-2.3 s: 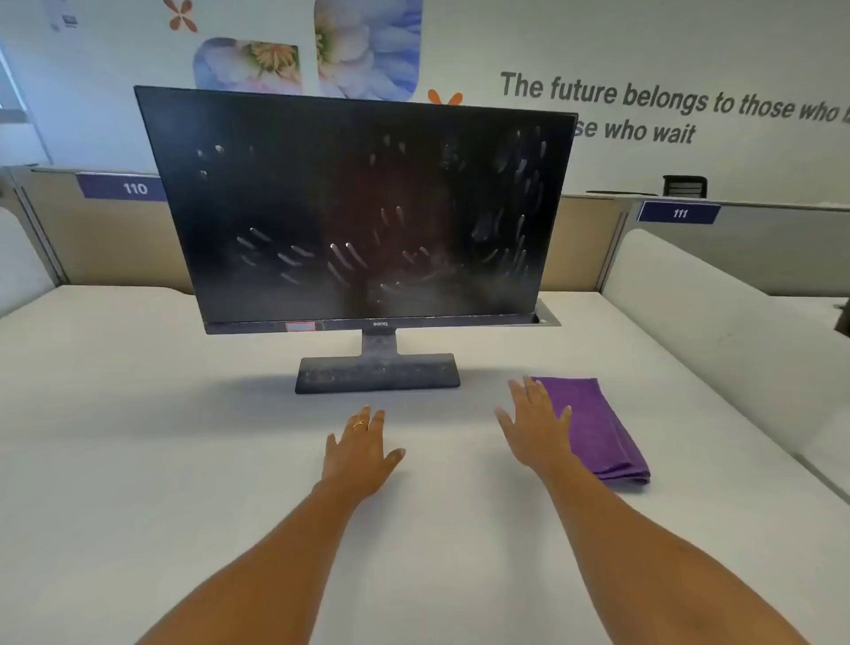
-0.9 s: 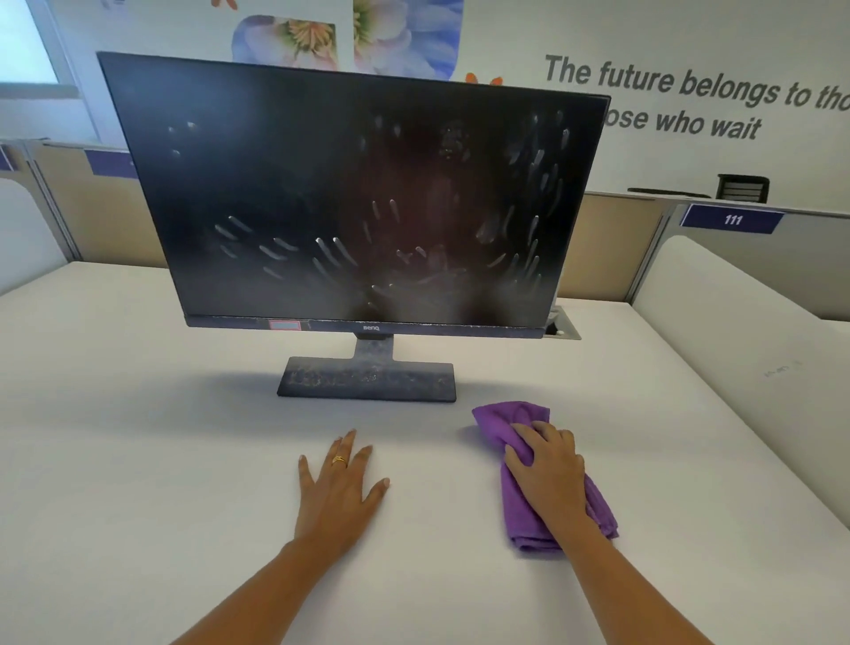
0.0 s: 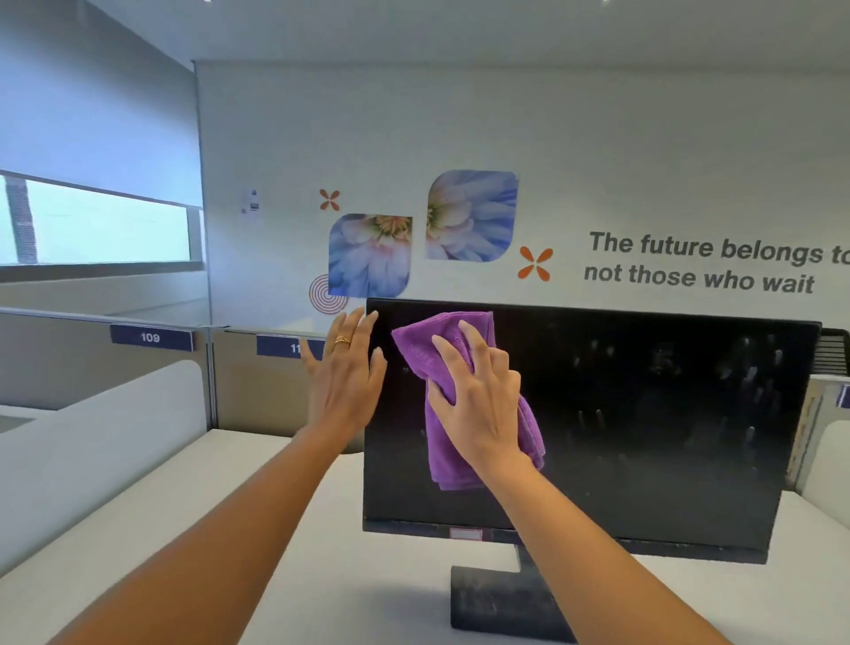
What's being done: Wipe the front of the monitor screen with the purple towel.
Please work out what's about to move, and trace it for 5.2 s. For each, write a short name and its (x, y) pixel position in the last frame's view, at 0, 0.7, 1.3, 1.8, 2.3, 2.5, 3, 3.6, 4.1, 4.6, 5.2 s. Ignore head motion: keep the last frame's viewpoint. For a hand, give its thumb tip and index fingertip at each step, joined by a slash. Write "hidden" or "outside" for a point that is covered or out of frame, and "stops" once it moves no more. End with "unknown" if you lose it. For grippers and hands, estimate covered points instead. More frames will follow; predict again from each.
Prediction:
purple towel: (465, 399) (409, 372) (457, 385) (411, 389) (465, 380) (418, 378) (501, 395) (465, 393) (588, 392) (496, 382) (652, 401)
left hand: (378, 345)/(370, 308) (361, 311)/(377, 282) (358, 319)/(373, 286) (360, 314)/(371, 284) (360, 318)/(370, 287) (366, 321)/(371, 287) (392, 329)/(378, 280) (406, 337)/(379, 285) (407, 337)/(382, 286) (409, 337)/(382, 286) (476, 341)/(448, 292)
right hand: (426, 389)/(438, 341) (376, 359)/(401, 324) (442, 366)/(450, 318) (366, 374)/(368, 332) (434, 351)/(450, 305) (380, 355)/(388, 309) (468, 372)/(477, 326) (422, 381)/(416, 335) (564, 356)/(595, 312) (455, 357)/(478, 306) (606, 380)/(600, 330)

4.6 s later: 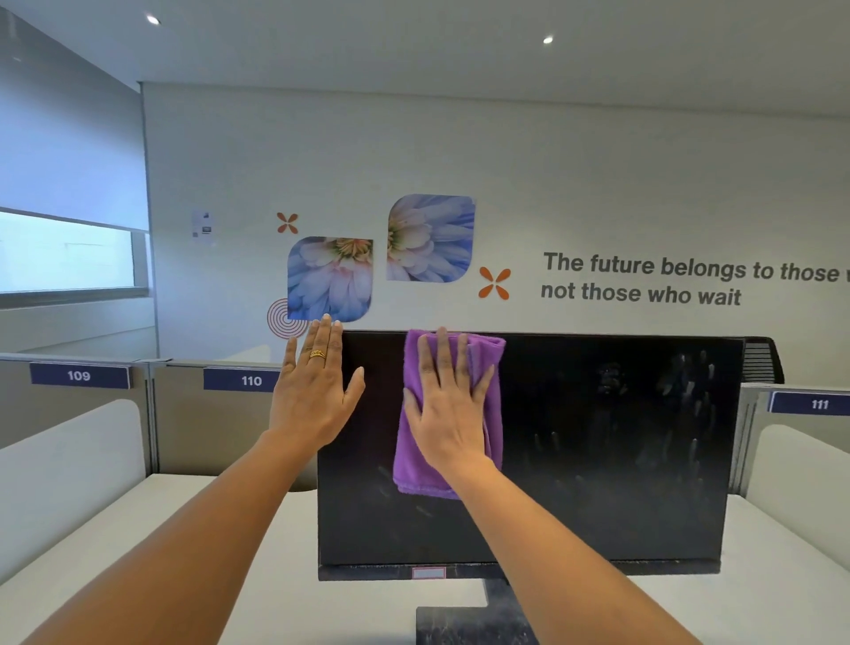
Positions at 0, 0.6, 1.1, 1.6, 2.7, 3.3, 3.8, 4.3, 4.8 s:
purple towel: (450, 414) (591, 422) (614, 418) (647, 422) (712, 417) (708, 453) (723, 448) (720, 447) (691, 450)
left hand: (361, 369)/(334, 316) (430, 371)/(402, 320) (513, 373)/(476, 315) (502, 370)/(476, 319) (508, 372)/(473, 321) stops
right hand: (411, 387)/(432, 334) (560, 403)/(552, 353) (593, 374)/(632, 335) (619, 409)/(606, 356) (675, 382)/(689, 341) (694, 412)/(706, 372) (717, 403)/(731, 392) (701, 408)/(713, 376) (646, 412)/(669, 377)

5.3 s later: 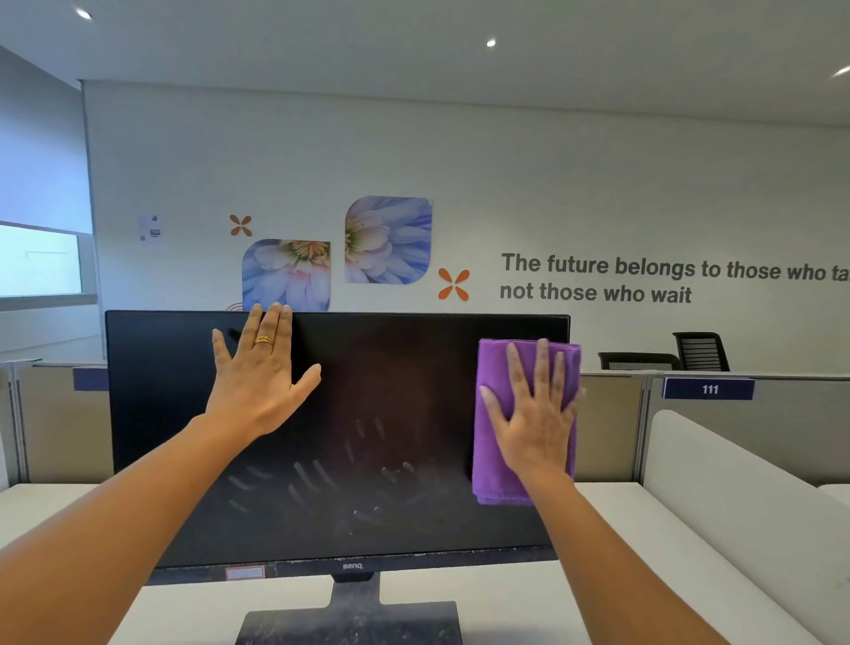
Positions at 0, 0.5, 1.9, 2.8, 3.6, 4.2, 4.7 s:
purple towel: (526, 422) (460, 424) (393, 443) (302, 454) (198, 445) (238, 450) (203, 472)
left hand: (314, 357)/(278, 299) (311, 357)/(277, 298) (279, 361)/(274, 297) (97, 357)/(108, 293) (111, 350)/(95, 296) (117, 348)/(105, 297) (116, 347)/(103, 297)
right hand: (487, 387)/(519, 344) (417, 391)/(442, 349) (349, 429)/(352, 384) (256, 441)/(263, 404) (145, 447)/(135, 400) (197, 437)/(196, 395) (161, 496)/(127, 448)

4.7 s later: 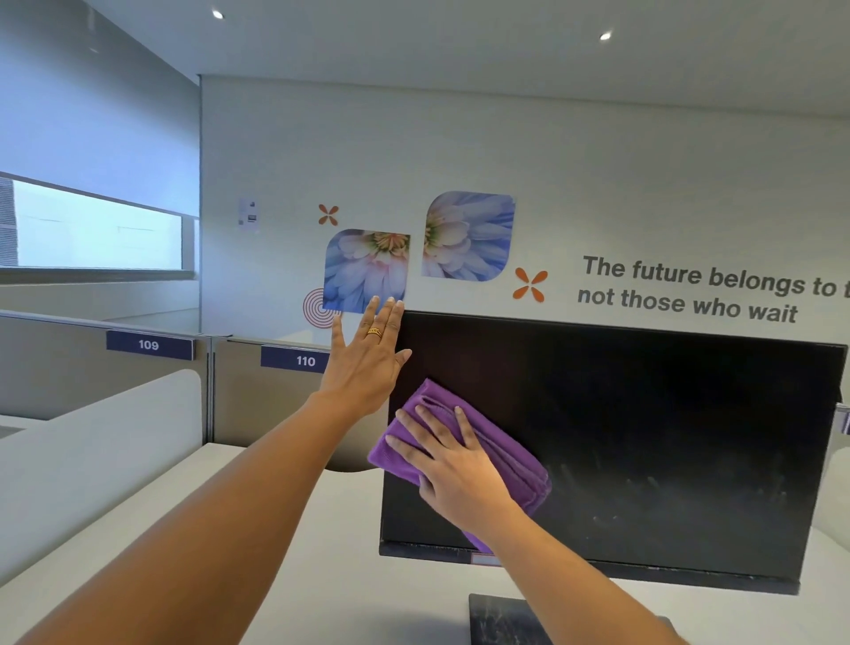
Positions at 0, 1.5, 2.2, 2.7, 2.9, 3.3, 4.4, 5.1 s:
purple towel: (460, 463) (650, 477) (661, 494) (763, 481) (729, 471) (765, 508) (730, 519) (703, 507)
left hand: (407, 343)/(394, 296) (505, 357)/(465, 298) (566, 368)/(531, 306) (620, 375)/(593, 310) (634, 377)/(608, 312) (634, 380)/(612, 316) (678, 407)/(607, 320) (656, 401)/(603, 319)
right hand: (420, 479)/(396, 433) (608, 471)/(594, 420) (612, 493)/(594, 442) (726, 441)/(739, 398) (691, 437)/(703, 390) (727, 475)/(731, 431) (685, 508)/(678, 458) (674, 466)/(704, 441)

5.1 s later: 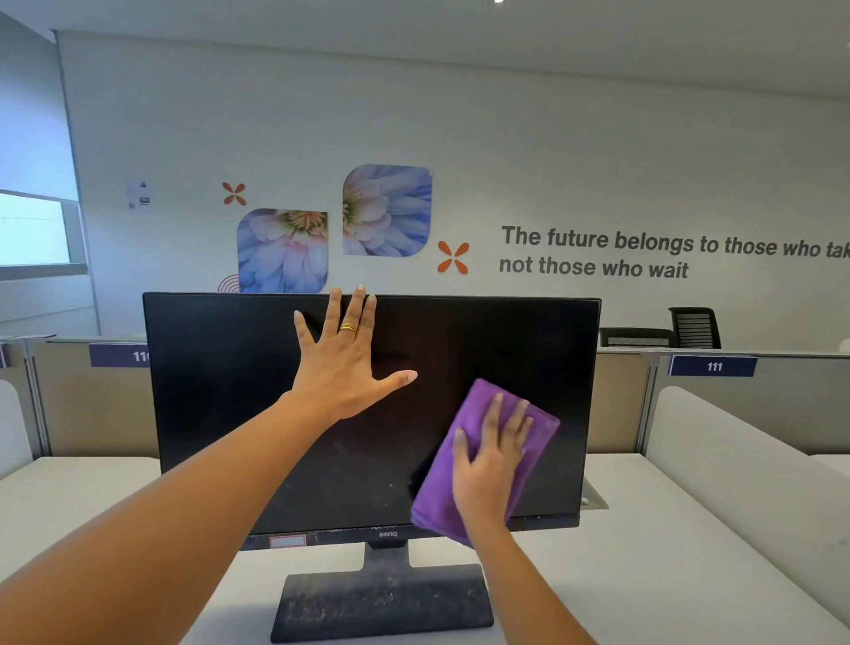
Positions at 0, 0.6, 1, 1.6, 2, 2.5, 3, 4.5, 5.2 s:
purple towel: (483, 461) (499, 471) (461, 474) (303, 456) (303, 462) (221, 486) (275, 493) (351, 508) (380, 492)
left hand: (414, 367)/(370, 289) (400, 358)/(367, 286) (330, 345)/(300, 280) (187, 341)/(150, 277) (174, 340)/(140, 275) (171, 343)/(139, 281) (182, 343)/(143, 281) (227, 333)/(186, 278) (310, 338)/(271, 281)
right hand: (459, 426)/(493, 398) (465, 461)/(474, 412) (448, 434)/(488, 414) (251, 460)/(260, 402) (262, 452)/(268, 404) (175, 487)/(162, 438) (237, 486)/(232, 441) (314, 508)/(298, 469) (347, 500)/(333, 449)

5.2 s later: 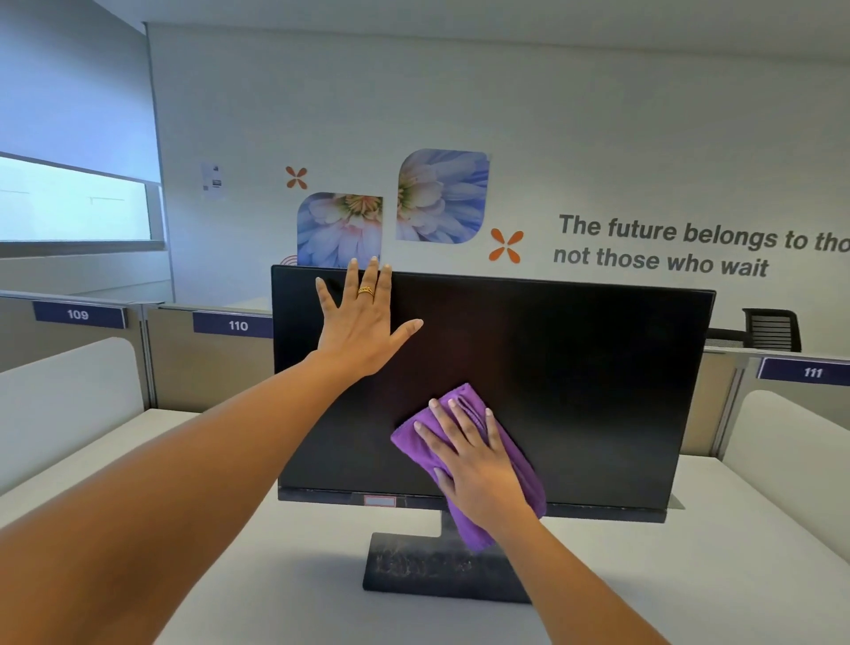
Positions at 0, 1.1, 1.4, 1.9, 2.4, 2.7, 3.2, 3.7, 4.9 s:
purple towel: (469, 465) (510, 480) (572, 484) (629, 492) (569, 474) (609, 477) (529, 499) (527, 502) (383, 468)
left hand: (418, 314)/(383, 258) (463, 325)/(419, 263) (468, 328)/(421, 263) (468, 331)/(421, 263) (468, 333)/(420, 264) (472, 335)/(420, 265) (469, 336)/(420, 264) (469, 334)/(422, 263) (318, 317)/(283, 257)
right hand: (437, 469)/(425, 421) (480, 495)/(474, 431) (544, 492)/(524, 438) (609, 463)/(650, 430) (544, 436)/(597, 416) (597, 435)/(655, 427) (490, 472)/(523, 439) (503, 467)/(508, 438) (363, 485)/(322, 441)

